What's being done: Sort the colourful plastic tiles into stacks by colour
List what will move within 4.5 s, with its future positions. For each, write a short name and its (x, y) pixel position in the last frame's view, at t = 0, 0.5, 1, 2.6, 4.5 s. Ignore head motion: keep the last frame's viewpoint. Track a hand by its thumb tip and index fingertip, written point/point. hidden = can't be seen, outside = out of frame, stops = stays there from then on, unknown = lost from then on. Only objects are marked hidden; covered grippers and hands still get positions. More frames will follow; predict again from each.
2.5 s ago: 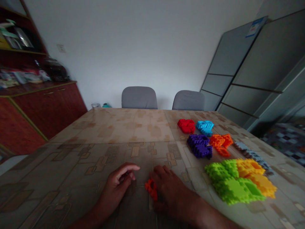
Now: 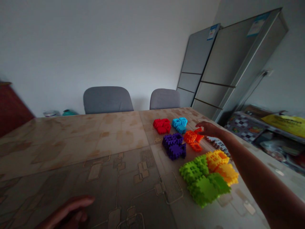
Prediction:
right hand: (195, 129)/(194, 127) (215, 134)/(211, 134) (244, 158)/(234, 159) (218, 156)/(213, 156) (197, 124)/(196, 126)

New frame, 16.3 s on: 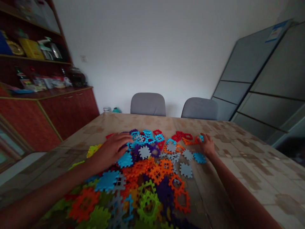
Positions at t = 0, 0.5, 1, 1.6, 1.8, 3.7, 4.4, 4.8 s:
pile of mixed colourful tiles: (136, 177) (135, 171) (137, 172) (138, 171) (140, 172) (124, 182) (124, 178) (130, 178)
left hand: (129, 147)/(134, 144) (134, 132)/(134, 130) (141, 129)/(142, 129) (150, 130)/(150, 128) (154, 131)/(154, 131) outside outside/(164, 222) (105, 169)/(111, 158)
right hand: (194, 135)/(196, 132) (176, 145)/(177, 144) (176, 131)/(176, 130) (157, 131)/(156, 129) (155, 132)/(154, 131) (162, 194)/(155, 177) (175, 157)/(173, 152) (171, 134)/(172, 131)

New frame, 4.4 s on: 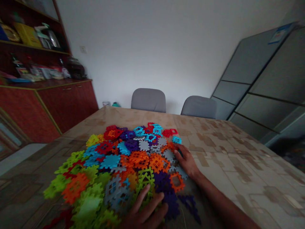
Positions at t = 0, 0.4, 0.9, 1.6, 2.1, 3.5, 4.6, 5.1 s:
pile of mixed colourful tiles: (126, 169) (132, 168) (128, 168) (130, 165) (127, 164) (131, 168) (130, 167) (130, 160)
left hand: (165, 222)/(164, 207) (110, 158)/(115, 149) (95, 143)/(98, 140) (118, 135)/(120, 131) unknown
right hand: (175, 151)/(173, 147) (172, 130)/(172, 127) (163, 135)/(162, 133) (145, 128)/(145, 126) (142, 126)/(142, 124) (170, 154)/(165, 146) outside/(129, 210) (141, 175)/(137, 162)

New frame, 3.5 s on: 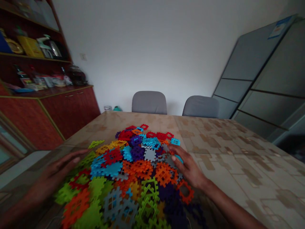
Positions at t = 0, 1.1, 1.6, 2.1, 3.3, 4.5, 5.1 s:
pile of mixed colourful tiles: (132, 175) (132, 173) (132, 166) (135, 172) (132, 171) (131, 174) (129, 168)
right hand: (173, 159)/(167, 149) outside/(132, 221) (144, 181)/(139, 168) unknown

